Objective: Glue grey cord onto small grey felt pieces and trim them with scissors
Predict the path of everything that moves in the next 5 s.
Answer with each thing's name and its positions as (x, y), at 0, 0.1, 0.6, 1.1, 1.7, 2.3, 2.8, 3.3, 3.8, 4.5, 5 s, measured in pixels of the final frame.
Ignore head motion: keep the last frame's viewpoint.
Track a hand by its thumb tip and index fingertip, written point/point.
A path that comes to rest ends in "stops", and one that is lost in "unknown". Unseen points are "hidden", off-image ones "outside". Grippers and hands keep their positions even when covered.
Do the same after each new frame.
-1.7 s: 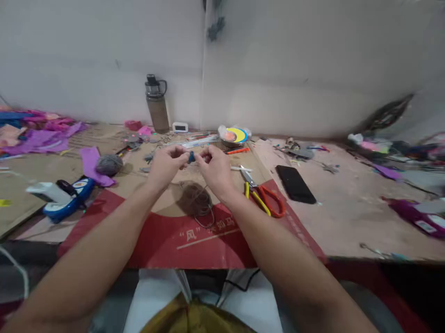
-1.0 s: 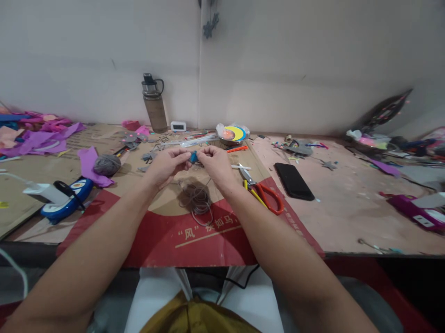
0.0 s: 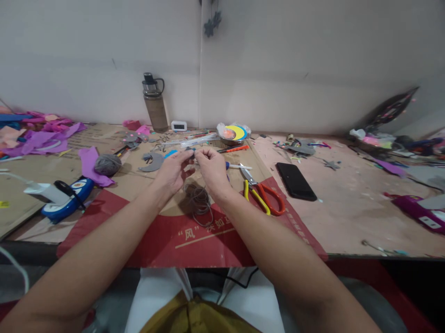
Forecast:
small blue craft piece wrapped in grey cord: (193, 154) (191, 153) (187, 154) (184, 153) (181, 151) (186, 155) (187, 155) (189, 155) (187, 155) (186, 153) (171, 139)
blue hot glue gun: (227, 166) (227, 166) hidden hidden hidden hidden hidden hidden hidden hidden (214, 168)
left hand: (195, 152)/(190, 153) (192, 153)/(189, 153) (191, 153)/(185, 158) (190, 155)/(184, 160) (187, 153)/(182, 159) (193, 158)/(186, 165) (194, 158)/(189, 164) (193, 159)/(189, 161) (194, 157)/(188, 161) (188, 150)/(185, 152) (170, 136)/(169, 136)
right hand: (195, 152)/(195, 155) (194, 152)/(193, 155) (195, 153)/(195, 155) (196, 152)/(193, 155) (195, 156)/(192, 152) (196, 152)/(194, 156) (195, 153)/(195, 157) (197, 152)/(195, 154) (196, 151)/(197, 154) (194, 156)/(191, 158) (216, 154)/(217, 160)

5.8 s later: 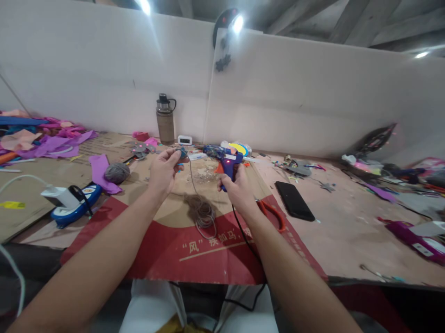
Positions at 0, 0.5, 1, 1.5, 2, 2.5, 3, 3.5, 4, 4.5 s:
small blue craft piece wrapped in grey cord: (182, 154) (185, 155) (185, 155) (186, 156) (186, 156) (187, 155) (186, 153) (191, 158) stops
blue hot glue gun: (227, 158) (223, 160) (219, 162) (219, 164) (217, 165) (209, 169) (226, 174) (234, 182) stops
left hand: (183, 151)/(180, 151) (185, 152)/(183, 153) (185, 152)/(183, 153) (186, 153)/(184, 153) (186, 152)/(184, 152) (185, 154)/(184, 153) (187, 153)/(185, 153) (191, 157)/(190, 156) (195, 158)/(191, 161) (197, 159)/(193, 161)

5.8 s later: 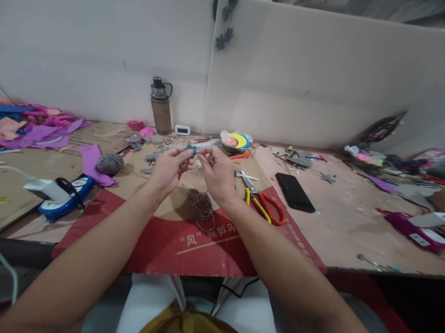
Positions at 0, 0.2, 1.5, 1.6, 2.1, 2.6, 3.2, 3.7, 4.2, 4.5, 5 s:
small blue craft piece wrapped in grey cord: (191, 150) (193, 150) (187, 153) (187, 153) (191, 156) (190, 155) (189, 154) (190, 154) (190, 154) (191, 155) (198, 159)
left hand: (194, 151)/(191, 153) (197, 152)/(194, 153) (195, 156)/(189, 161) (194, 156)/(189, 161) (197, 164)/(192, 166) (195, 160)/(191, 164) (192, 161)/(188, 164) (195, 162)/(193, 163) (197, 159)/(194, 161) (198, 159)/(195, 161) (200, 157)/(199, 160)
right hand: (199, 154)/(199, 154) (200, 154)/(199, 157) (199, 154)/(199, 158) (199, 156)/(200, 155) (199, 154)/(200, 156) (200, 153)/(201, 160) (197, 157)/(195, 160) (198, 154)/(199, 160) (198, 154)/(198, 161) (198, 153)/(200, 160) (202, 153)/(206, 161)

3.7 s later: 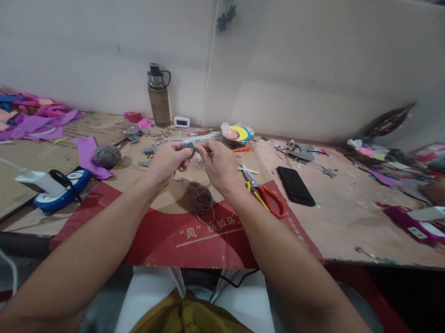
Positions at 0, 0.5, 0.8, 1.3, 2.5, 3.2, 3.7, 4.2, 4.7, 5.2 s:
small blue craft piece wrapped in grey cord: (188, 146) (189, 146) (190, 147) (197, 151) (194, 151) (197, 150) (200, 153) (199, 154) (193, 149) (193, 150)
left hand: (194, 154)/(191, 155) (196, 152)/(193, 153) (197, 151)/(194, 154) (199, 149)/(198, 152) (197, 152)/(191, 151) (201, 150)/(199, 151) (203, 151)/(202, 151) (202, 148)/(200, 149) (194, 145)/(190, 147) (195, 145)/(190, 146)
right hand: (197, 146)/(198, 152) (197, 146)/(197, 153) (197, 145)/(199, 153) (201, 145)/(205, 153) (198, 147)/(198, 157) (200, 146)/(200, 156) (197, 143)/(207, 156) (198, 142)/(201, 152) (195, 145)/(201, 144) (198, 150)/(195, 148)

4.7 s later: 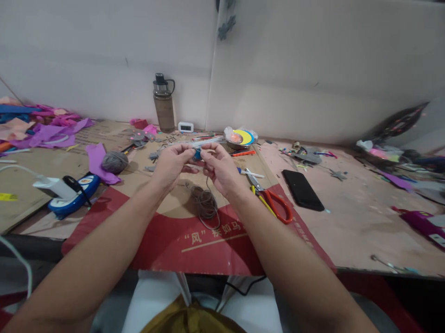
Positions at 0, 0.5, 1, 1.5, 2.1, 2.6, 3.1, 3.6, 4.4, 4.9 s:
small blue craft piece wrapped in grey cord: (197, 154) (198, 155) (199, 154) (195, 155) (196, 155) (182, 144) (185, 148) (181, 150) (185, 150) (187, 151)
blue hot glue gun: (239, 171) (239, 171) (239, 171) (239, 171) (239, 171) (239, 171) (228, 172) (232, 138) (216, 155) (215, 156)
left hand: (199, 150)/(194, 152) (199, 150)/(195, 151) (200, 149)/(196, 152) (196, 148)/(193, 152) (196, 149)/(193, 151) (178, 141)/(175, 143) (182, 144)/(181, 146) (181, 146)/(177, 147) (184, 148)/(180, 149) (186, 149)/(181, 150)
right hand: (200, 150)/(205, 149) (202, 154)/(200, 153) (204, 153)/(198, 153) (203, 156)/(200, 155) (202, 153)/(204, 158) (191, 168)/(189, 177) (227, 181)/(230, 183) (221, 154)/(224, 147) (210, 165)/(207, 163) (209, 167)/(208, 161)

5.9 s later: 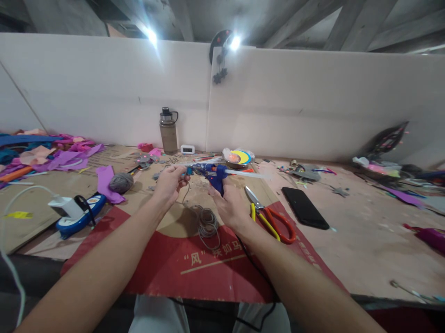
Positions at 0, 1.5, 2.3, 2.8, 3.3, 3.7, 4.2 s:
small blue craft piece wrapped in grey cord: (189, 170) (187, 169) (193, 169) (196, 172) (196, 173) (197, 174) (202, 174)
blue hot glue gun: (213, 174) (227, 174) (233, 193) (233, 193) (233, 193) (233, 193) hidden
left hand: (188, 168)/(184, 169) (186, 165)/(183, 168) (190, 167)/(189, 168) (194, 169)/(192, 170) (195, 171)/(193, 171) (197, 172)/(195, 172) (200, 168)/(200, 173)
right hand: (210, 185)/(209, 182) (222, 179)/(222, 186) (195, 173)/(199, 169) (200, 168)/(200, 175) (201, 169)/(203, 177) (201, 169)/(204, 174) (207, 169)/(206, 175)

